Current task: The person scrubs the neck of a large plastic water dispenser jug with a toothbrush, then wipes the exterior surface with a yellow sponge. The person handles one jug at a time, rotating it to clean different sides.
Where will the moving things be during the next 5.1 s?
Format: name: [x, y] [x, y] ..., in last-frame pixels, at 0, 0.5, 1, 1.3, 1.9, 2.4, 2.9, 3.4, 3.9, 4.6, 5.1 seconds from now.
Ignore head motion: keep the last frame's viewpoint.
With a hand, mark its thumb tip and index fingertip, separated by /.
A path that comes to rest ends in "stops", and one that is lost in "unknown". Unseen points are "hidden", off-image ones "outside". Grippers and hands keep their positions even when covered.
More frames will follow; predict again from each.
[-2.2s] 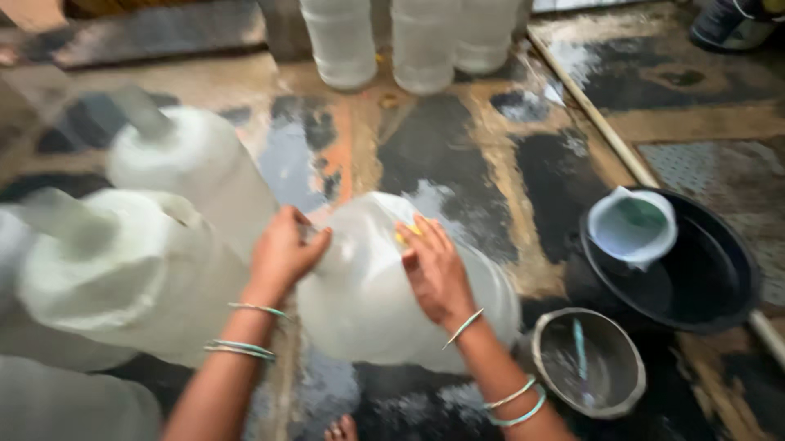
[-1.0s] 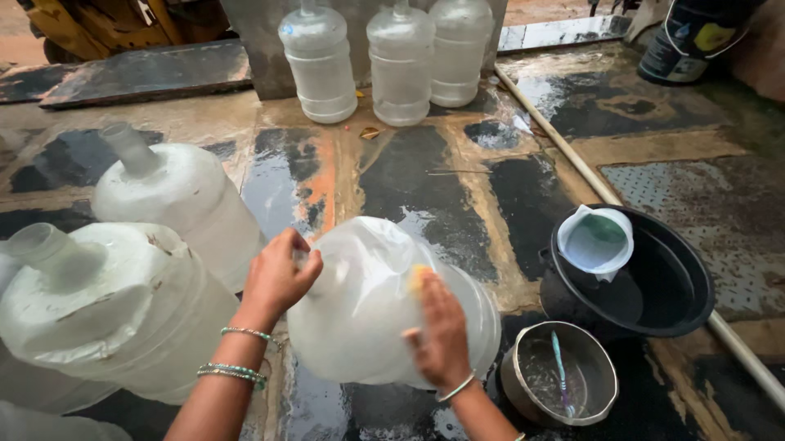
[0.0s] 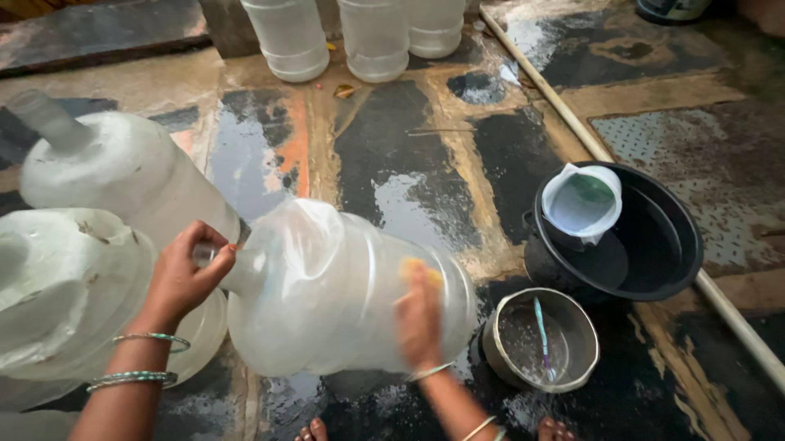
large translucent plastic water jug: [343, 292] [341, 296] [340, 300] [339, 298] [334, 298] [331, 300] [332, 302] [336, 306] [334, 310] [336, 304] [336, 303]
yellow sponge: [420, 272] [456, 272] [423, 265] [405, 272] [359, 290] [394, 293] [454, 325] [403, 274] [453, 301] [377, 283] [354, 236]
left hand: [231, 251]/[220, 248] [234, 259]/[224, 257] [222, 265]/[216, 263] [215, 260]/[212, 261] [207, 261]/[198, 264] [204, 259]/[195, 264] [211, 259]/[200, 263] [207, 257]/[197, 272] [205, 257]/[193, 273] [237, 255]/[211, 253] [238, 248]/[216, 243]
right hand: [406, 296]/[416, 266] [458, 278]/[458, 266] [424, 289]/[426, 263] [500, 294]/[455, 304] [365, 349]/[375, 286] [378, 347]/[387, 291] [493, 309]/[455, 307] [394, 314]/[401, 276] [426, 323]/[451, 288] [372, 340]/[384, 278] [364, 252]/[355, 224]

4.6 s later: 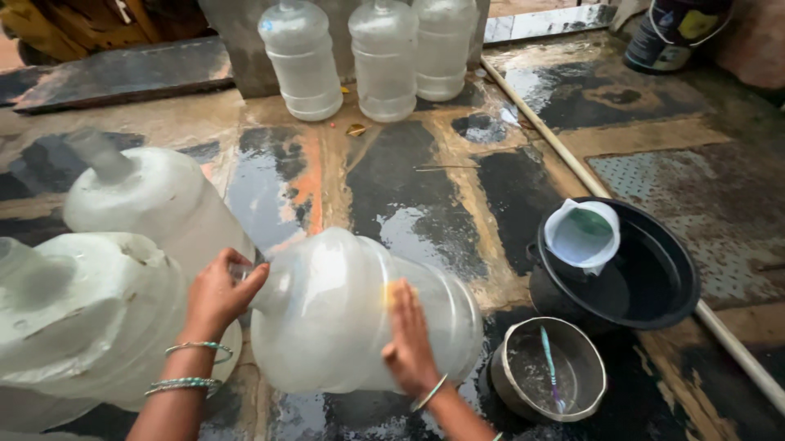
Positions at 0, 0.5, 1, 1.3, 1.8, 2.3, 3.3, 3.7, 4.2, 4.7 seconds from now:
large translucent plastic water jug: [358, 315] [357, 314] [358, 327] [360, 326] [366, 323] [369, 327] [361, 296] [365, 297] [368, 306] [363, 311]
yellow sponge: [396, 295] [375, 251] [367, 244] [340, 370] [349, 299] [362, 232] [381, 283] [402, 297] [441, 279] [428, 276]
left hand: [268, 268]/[243, 266] [269, 261]/[248, 257] [276, 268]/[255, 261] [275, 265]/[252, 264] [293, 259]/[283, 261] [322, 257]/[311, 257] [283, 239]/[273, 243] [266, 243]/[262, 246] [267, 256]/[262, 256] [272, 273]/[259, 272]
right hand: [393, 348]/[403, 291] [385, 266]/[375, 241] [377, 246]/[369, 232] outside/[316, 382] [319, 380]/[330, 317] [350, 258]/[352, 242] [354, 346]/[373, 294] [360, 361]/[392, 309] [438, 306]/[446, 280] [431, 300]/[430, 272]

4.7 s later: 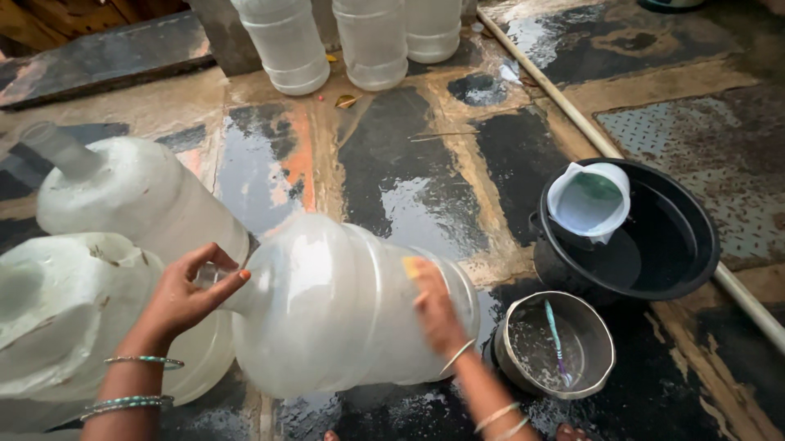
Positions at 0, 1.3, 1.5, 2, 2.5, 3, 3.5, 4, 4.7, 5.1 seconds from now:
large translucent plastic water jug: [346, 309] [346, 310] [343, 308] [340, 302] [339, 302] [342, 297] [339, 294] [330, 295] [351, 325] [330, 324]
yellow sponge: [416, 267] [478, 295] [444, 279] [458, 289] [424, 281] [365, 313] [348, 330] [363, 252] [332, 339] [357, 233]
left hand: [244, 276]/[232, 275] [229, 271]/[217, 281] [230, 268]/[217, 278] [229, 268]/[214, 278] [225, 269]/[210, 277] [243, 263]/[218, 260] [266, 250]/[231, 245] [284, 260]/[262, 245] [298, 251]/[287, 249] [246, 258]/[238, 251]
right hand: [419, 293]/[420, 262] [503, 292]/[469, 289] [437, 292]/[435, 270] [446, 308]/[453, 286] [406, 315]/[418, 271] [340, 386]/[362, 309] [323, 389]/[353, 324] [329, 294]/[348, 238] [291, 423]/[309, 336] [349, 253]/[362, 219]

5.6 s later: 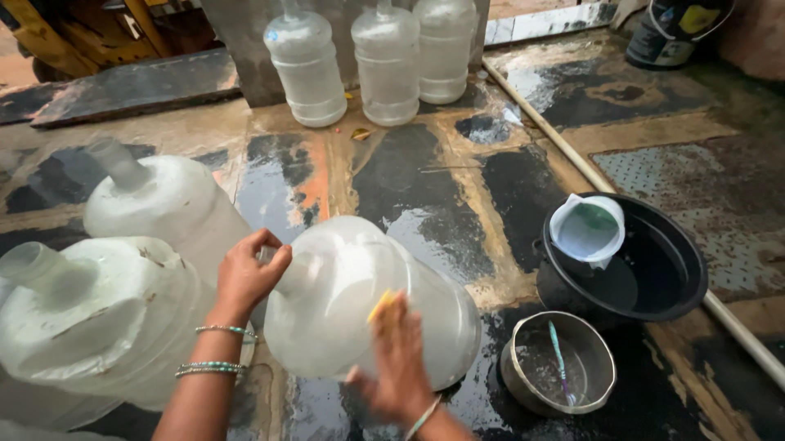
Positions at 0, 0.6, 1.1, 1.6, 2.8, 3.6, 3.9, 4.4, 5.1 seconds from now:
yellow sponge: [384, 305] [404, 298] [404, 285] [464, 296] [416, 290] [453, 295] [464, 296] [470, 291] [471, 300]
left hand: [289, 250]/[279, 250] [288, 253]/[280, 250] [281, 253]/[272, 252] [279, 252]/[274, 250] [264, 250]/[257, 252] [265, 255]/[253, 262] [260, 256]/[251, 264] stops
right hand: [355, 372]/[388, 305] [401, 351]/[414, 295] [397, 339]/[408, 287] [475, 293]/[463, 287] [413, 332]/[420, 285] [519, 319]/[468, 322] [454, 298]/[459, 279] [464, 301]/[472, 283] [460, 313]/[472, 292]

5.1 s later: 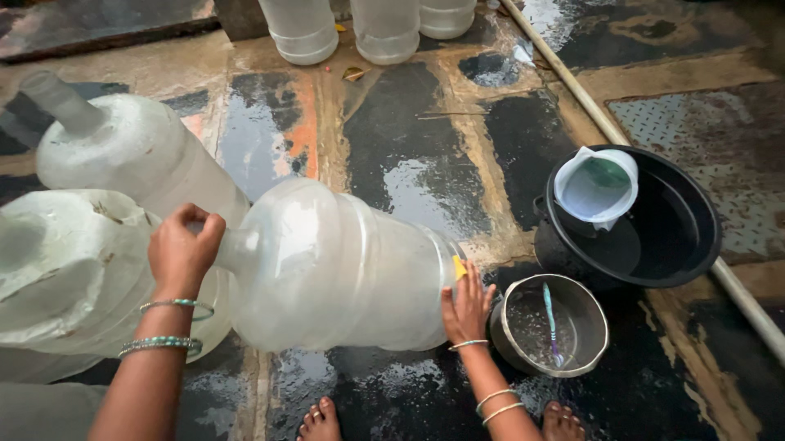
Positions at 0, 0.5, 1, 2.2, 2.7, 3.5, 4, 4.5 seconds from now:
large translucent plastic water jug: [341, 269] [343, 263] [346, 273] [336, 288] [335, 295] [332, 301] [322, 296] [324, 306]
yellow sponge: [460, 268] [435, 274] [478, 282] [366, 262] [362, 288] [305, 358] [297, 270] [305, 232]
left hand: [215, 220]/[208, 224] [211, 219]/[202, 225] [210, 223]/[195, 233] [224, 227]/[220, 225] [226, 225]/[228, 225] [253, 215]/[247, 219] [256, 217]/[244, 219] [257, 231]/[241, 223]
right hand: [446, 283]/[462, 259] [418, 307]/[441, 270] [510, 280]/[465, 276] [374, 302]/[373, 251] [341, 354]/[364, 281] [295, 436]/[277, 381] [239, 378]/[271, 276] [244, 320]/[288, 224]

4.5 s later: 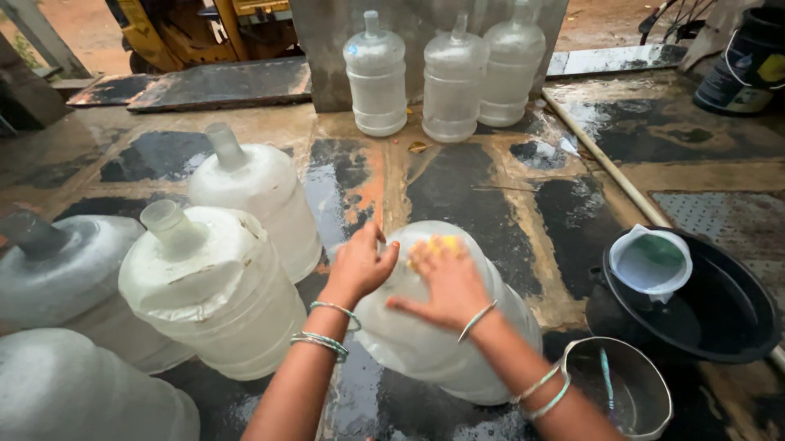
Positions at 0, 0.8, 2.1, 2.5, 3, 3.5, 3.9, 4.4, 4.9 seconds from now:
large translucent plastic water jug: [442, 309] [444, 298] [442, 297] [440, 292] [432, 293] [428, 298] [426, 305] stops
yellow sponge: [437, 247] [481, 253] [496, 270] [469, 291] [496, 292] [534, 318] [535, 306] [496, 290] [445, 306]
left hand: [396, 244]/[380, 238] [384, 238]/[367, 237] [379, 242]/[367, 239] [361, 243]/[349, 244] [345, 244]/[333, 248] [349, 245]/[338, 251] [339, 247]/[321, 253] [326, 255]/[308, 261] [320, 255]/[313, 258]
right hand: [386, 308]/[418, 243] [475, 302]/[482, 251] [514, 289]/[504, 270] [470, 343]/[474, 294] [485, 320]/[496, 290] [543, 320]/[528, 319] [554, 306]/[528, 302] [487, 320]/[497, 293] [442, 371]/[439, 311]

